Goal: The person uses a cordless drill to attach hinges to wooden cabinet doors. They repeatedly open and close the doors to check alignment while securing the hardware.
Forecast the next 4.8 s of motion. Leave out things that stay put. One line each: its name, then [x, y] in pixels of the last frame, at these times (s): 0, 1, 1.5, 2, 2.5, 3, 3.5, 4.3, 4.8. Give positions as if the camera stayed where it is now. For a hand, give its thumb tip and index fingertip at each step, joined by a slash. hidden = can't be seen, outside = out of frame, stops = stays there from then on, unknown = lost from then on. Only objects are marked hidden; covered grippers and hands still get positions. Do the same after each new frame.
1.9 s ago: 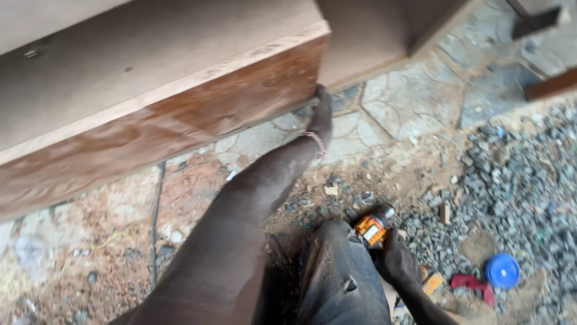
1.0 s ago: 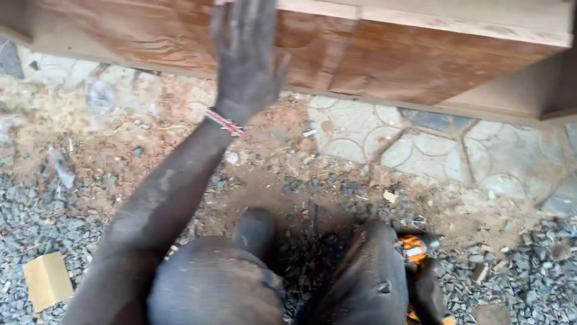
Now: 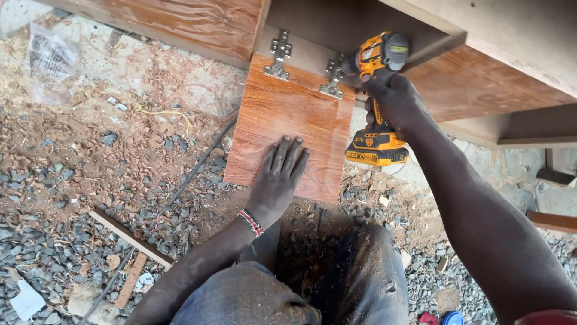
orange and black cordless drill: [380, 86] [383, 69] [380, 73] [379, 74] [392, 98] [363, 229] [336, 221] [338, 212] [341, 213]
wood-grain cabinet door with two hinges: [290, 128] [288, 118] [292, 123] [293, 126] [296, 125] [420, 90] [445, 60] [413, 47] [413, 47]
left hand: [287, 177]/[306, 153] [291, 170]/[307, 145] [291, 171]/[308, 148] [291, 170]/[307, 147] [289, 175]/[310, 154] [353, 69]/[379, 43] [360, 22]/outside [422, 54]/[463, 26] [359, 28]/outside
right hand: [365, 79]/[368, 93] [364, 57]/[367, 72] [364, 53]/[369, 71] [362, 53]/[365, 68] [382, 103]/[385, 115] [351, 217]/[352, 214] [325, 218]/[321, 211] [327, 210]/[320, 204] [330, 208]/[323, 203]

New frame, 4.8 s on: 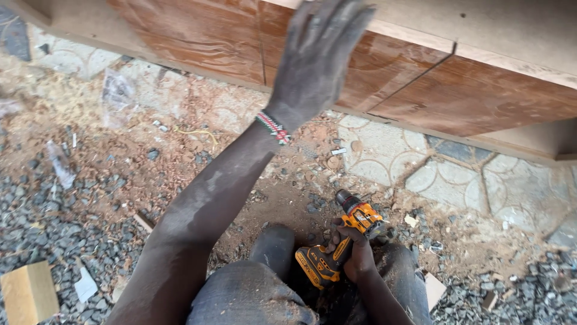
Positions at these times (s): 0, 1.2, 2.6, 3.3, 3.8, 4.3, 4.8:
orange and black cordless drill: [352, 233] [409, 105] [395, 83] [393, 91] [394, 88] [447, 164] [378, 244]
wood-grain cabinet door with two hinges: [347, 68] [301, 134] [305, 136] [304, 139] [304, 136] [310, 136] [350, 65]
left hand: [347, 48]/[369, 7] [287, 191]/[312, 161] [287, 187]/[312, 159] [283, 186]/[310, 161] [284, 185]/[309, 160] [289, 176]/[305, 159] [346, 44]/outside
right hand: [340, 227]/[334, 222] [390, 104]/[394, 119] [370, 71]/[376, 86] [370, 70]/[377, 86] [370, 69]/[377, 87] [413, 165]/[421, 163] [365, 237]/[364, 230]

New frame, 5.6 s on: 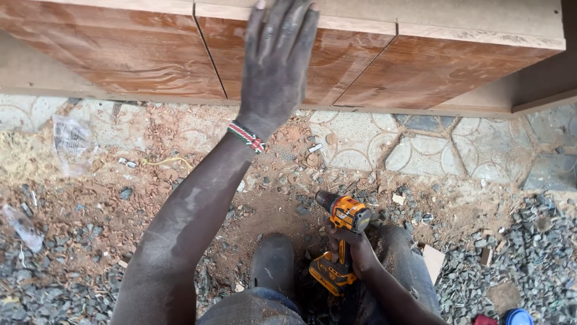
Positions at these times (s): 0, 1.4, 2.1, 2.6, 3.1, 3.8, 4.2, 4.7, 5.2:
orange and black cordless drill: [343, 230] [349, 222] [354, 223] [417, 201] [400, 99] [343, 69] [342, 67] [342, 69] [338, 70]
wood-grain cabinet door with two hinges: [288, 61] [288, 61] [288, 61] [317, 62] [281, 141] [274, 138] stops
left hand: [302, 44]/[312, 7] [230, 33]/[231, 1] [241, 35]/outside [298, 58]/[297, 6] [271, 199]/[280, 156] [259, 205]/[259, 161] stops
right hand: [332, 231]/[324, 224] [337, 221]/[342, 232] [341, 222]/[337, 220] [395, 197]/[398, 210] [369, 108]/[386, 113] [323, 59]/[328, 71] [319, 57]/[327, 72] [316, 53]/[326, 72] [309, 56]/[315, 72]

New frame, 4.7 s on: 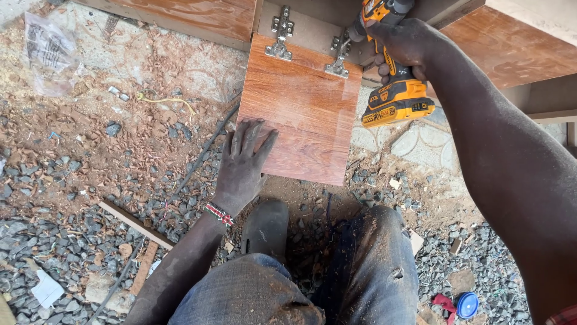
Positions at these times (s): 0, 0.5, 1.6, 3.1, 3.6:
orange and black cordless drill: [389, 47] [388, 47] [335, 29] [458, 211] [402, 230]
wood-grain cabinet door with two hinges: [298, 108] [300, 108] [299, 113] [342, 99] [388, 47]
left hand: [260, 172]/[275, 131] [263, 172]/[276, 130] [256, 170]/[275, 132] [313, 123]/[314, 99] [380, 8]/outside
right hand: [367, 22]/[370, 46] [363, 22]/[360, 43] outside/[317, 30] [438, 218]/[448, 220] [394, 233]/[392, 209]

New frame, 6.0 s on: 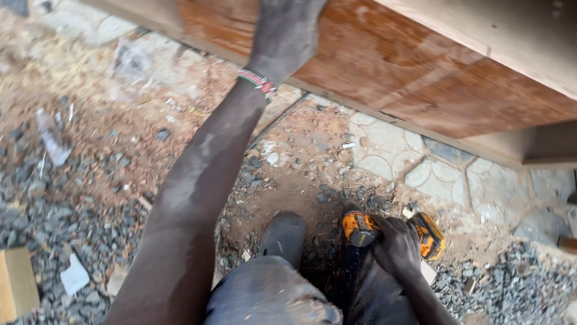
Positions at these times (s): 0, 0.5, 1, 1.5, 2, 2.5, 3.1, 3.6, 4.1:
orange and black cordless drill: [380, 229] [385, 227] [400, 225] [475, 107] [353, 51] [350, 48] [349, 48] [353, 51] [349, 53]
wood-grain cabinet door with two hinges: [379, 59] [379, 59] [379, 64] [321, 133] [312, 136] stops
right hand: [378, 242]/[372, 215] [379, 236]/[373, 211] [389, 232]/[397, 215] [440, 118]/[443, 130] [334, 49]/[352, 68] [332, 47]/[342, 60] [331, 47]/[346, 62] [330, 46]/[347, 61] [325, 47]/[345, 59]

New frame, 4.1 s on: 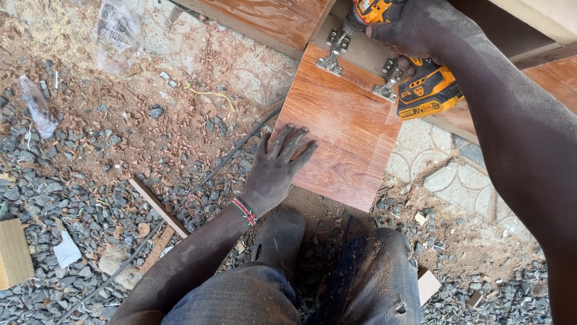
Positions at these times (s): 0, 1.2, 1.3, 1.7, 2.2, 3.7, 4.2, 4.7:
orange and black cordless drill: [401, 43] [430, 269] [421, 272] [410, 275] [404, 265] [444, 249] stops
wood-grain cabinet door with two hinges: [338, 126] hidden hidden [413, 67] [413, 67] [347, 135] [349, 122] [349, 120]
right hand: [368, 27]/[391, 45] [423, 286]/[441, 274] [414, 282]/[432, 274] [400, 288]/[417, 278] [397, 284]/[414, 278] unknown

